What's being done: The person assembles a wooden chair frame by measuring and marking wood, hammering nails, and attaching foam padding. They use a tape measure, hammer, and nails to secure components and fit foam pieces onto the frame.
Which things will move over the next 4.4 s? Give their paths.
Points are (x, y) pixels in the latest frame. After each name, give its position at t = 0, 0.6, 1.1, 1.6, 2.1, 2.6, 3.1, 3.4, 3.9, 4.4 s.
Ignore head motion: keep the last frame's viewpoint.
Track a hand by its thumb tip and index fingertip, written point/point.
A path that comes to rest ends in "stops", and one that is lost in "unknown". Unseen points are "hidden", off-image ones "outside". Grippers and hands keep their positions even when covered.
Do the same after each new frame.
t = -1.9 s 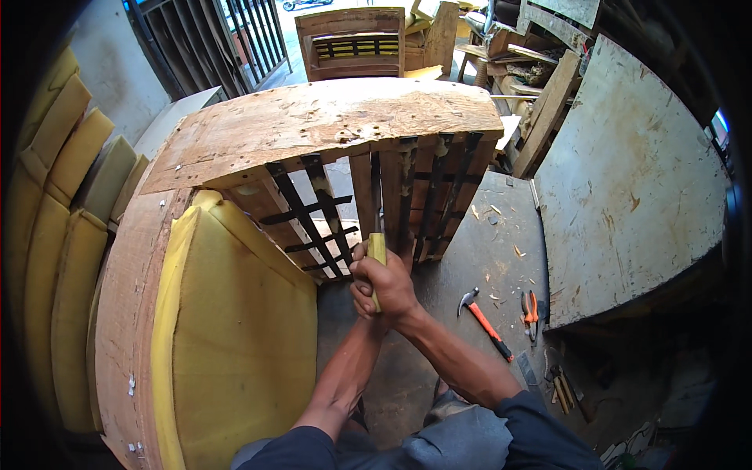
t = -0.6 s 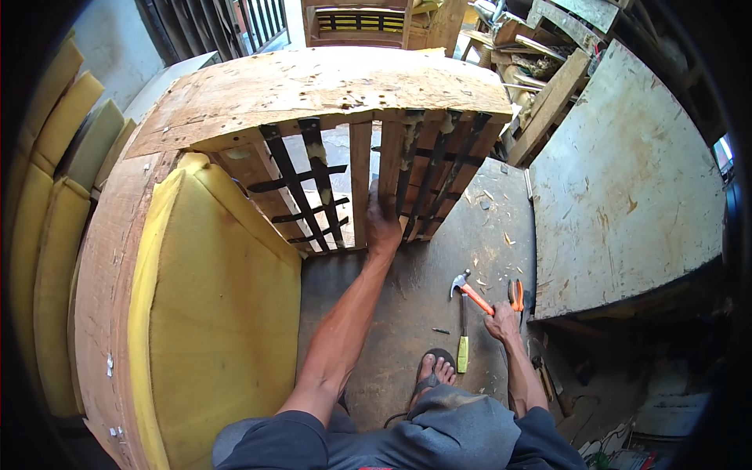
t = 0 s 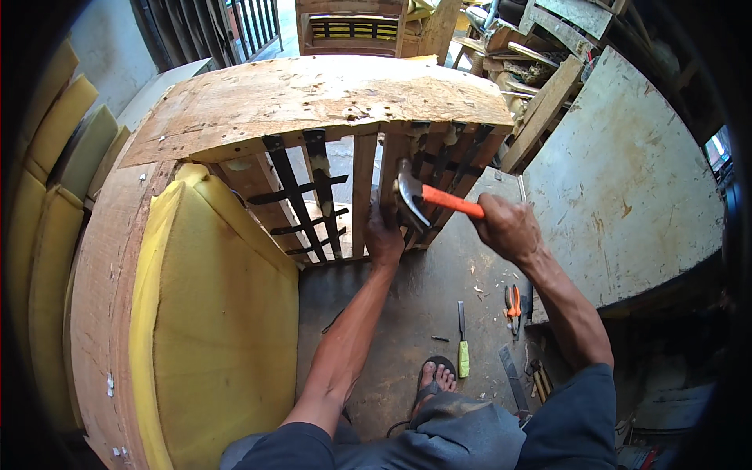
chisel with yellow-green handle: (463, 343) (463, 343) (461, 346) (401, 227) (385, 247) (366, 240) (329, 253) (402, 235) (435, 221) (409, 242)
claw hammer with orange handle: (447, 201) (488, 292) (499, 324) stops
left hand: (389, 203)/(377, 189) (409, 210)/(377, 190) (406, 218)/(377, 189) (401, 239)/(388, 220) (398, 237)/(387, 218) (393, 229)/(384, 211) (379, 246)/(375, 229) (391, 219)/(389, 202) (393, 214)/(381, 197) (387, 221)/(386, 205)
right hand: (470, 212)/(486, 215) (485, 313)/(494, 311) (457, 350)/(468, 343) (397, 224)/(377, 219) (361, 246)/(371, 240) (370, 188)/(351, 203) (325, 213)/(321, 230) (390, 261)/(396, 249) (451, 225)/(453, 214) (394, 245)/(394, 263)

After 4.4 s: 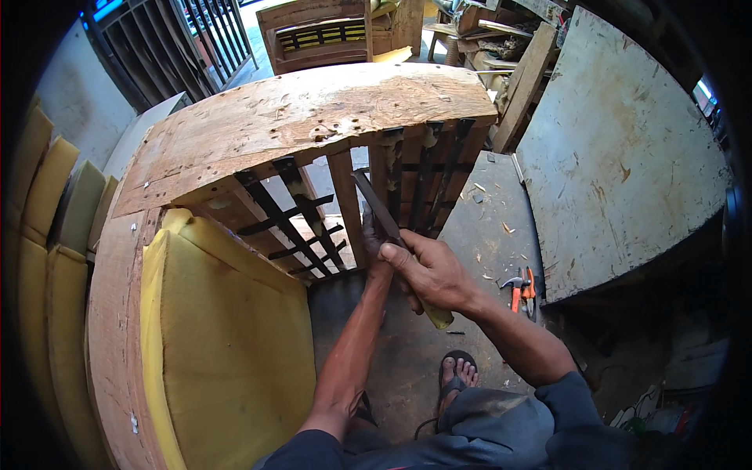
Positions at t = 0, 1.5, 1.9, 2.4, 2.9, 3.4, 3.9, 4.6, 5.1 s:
chisel with yellow-green handle: (402, 249) (503, 378) (500, 364) (500, 373) (508, 391) (518, 385) stops
wooden slat: (380, 188) (386, 199) (382, 192) (390, 194) (386, 233) (381, 235) (376, 230) (381, 210) (381, 210)
left hand: (386, 225)/(383, 209) (360, 141)/(365, 132) (409, 156)/(383, 143) (378, 136)/(387, 141) (348, 148)/(332, 131) (340, 162)/(305, 134) (354, 188)/(310, 157) (384, 208)/(383, 172) (348, 249)/(377, 211)
right hand: (390, 252)/(395, 268) (492, 390)/(499, 388) (496, 377)/(502, 373) (489, 386)/(492, 387) (486, 404)/(489, 401) (521, 388)/(524, 386) (536, 370)/(537, 364) (536, 363)/(535, 358) (472, 328)/(469, 324)

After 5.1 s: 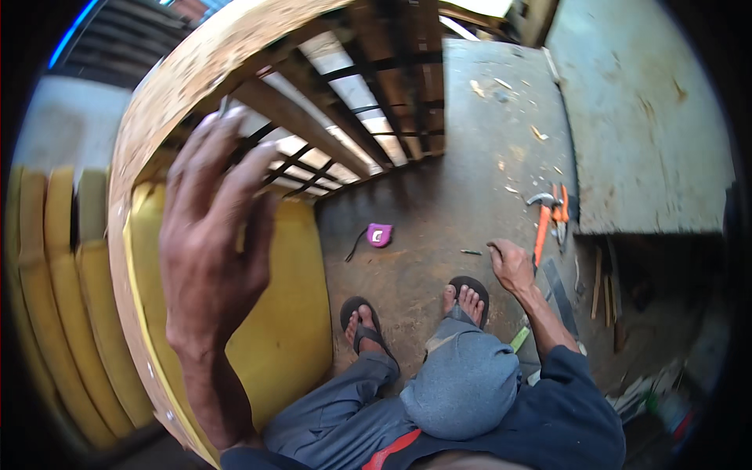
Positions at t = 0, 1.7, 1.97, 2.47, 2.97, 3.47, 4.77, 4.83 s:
left hand: (253, 199)/(270, 151) (328, 407)/(325, 398) (279, 424)/(276, 414) (312, 439)/(323, 417) (317, 413)/(329, 387) (353, 448)/(354, 425) (331, 438)/(330, 430) (313, 435)/(309, 428)
right hand: (489, 250)/(487, 244) (429, 252)/(425, 244) (441, 261)/(433, 250) (455, 327)/(457, 307) (476, 328)/(481, 315) (466, 306)/(464, 294) (270, 328)/(253, 306) (213, 392)/(195, 365)

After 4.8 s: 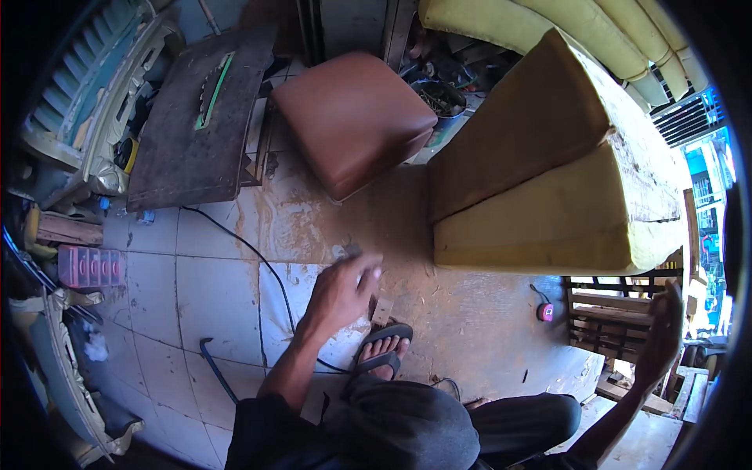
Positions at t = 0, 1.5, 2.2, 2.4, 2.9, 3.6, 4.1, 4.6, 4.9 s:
round can of nails: (439, 108) (401, 138) (411, 266) (420, 270) (420, 270) (420, 270) (379, 261) (385, 286) (297, 290)
small wooden block: (382, 311) (382, 311) (382, 311) (382, 311) (392, 310) (663, 284) hidden hidden hidden
left hand: (377, 268)/(378, 255) (405, 167)/(413, 159) (381, 302)/(385, 298) (374, 271)/(364, 255) (389, 324)/(378, 313) (487, 329)/(505, 287) (359, 260)/(342, 237) (345, 276)/(353, 251) (273, 305)/(268, 289)
right hand: (656, 304)/(660, 284) (610, 239)/(611, 208) (619, 233)/(630, 203) (597, 227)/(621, 196) (585, 224)/(613, 202) (656, 296)/(671, 285) (645, 288)/(657, 275) (584, 324)/(585, 309) (563, 325)/(563, 307)

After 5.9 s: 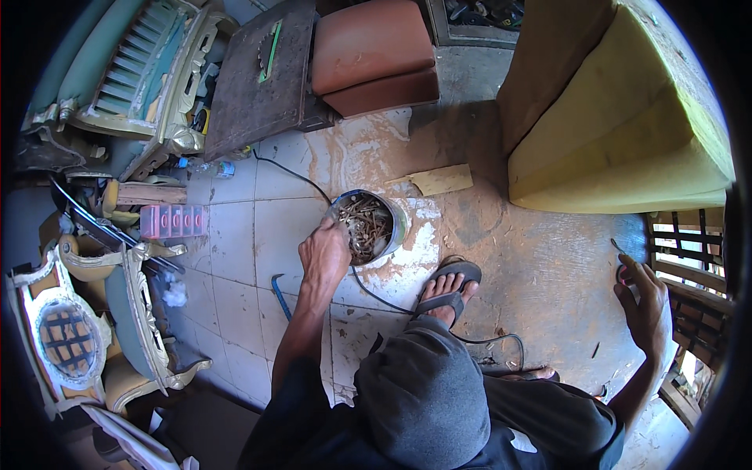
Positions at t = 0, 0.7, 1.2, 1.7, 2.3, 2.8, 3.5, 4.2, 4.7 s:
left hand: (346, 237)/(344, 231) (339, 224)/(338, 220) (338, 222)/(337, 214) (346, 227)/(348, 215) (358, 224)/(357, 200) (338, 265)/(355, 257) (366, 219)/(360, 212) (345, 213)/(342, 209) (352, 236)/(347, 222)
right hand: (622, 291)/(624, 254) (616, 293)/(619, 253) (615, 296)/(619, 257) (612, 295)/(616, 255) stops

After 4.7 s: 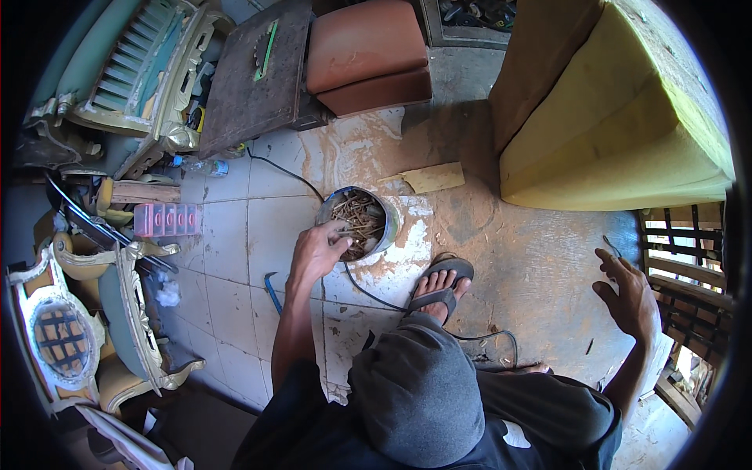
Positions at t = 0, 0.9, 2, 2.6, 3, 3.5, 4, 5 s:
left hand: (344, 234)/(340, 221) (334, 227)/(330, 227) (322, 205)/(323, 203) (348, 222)/(346, 211) (352, 230)/(353, 221) (349, 228)/(348, 220) (350, 220)/(356, 209) (351, 212)/(352, 202)

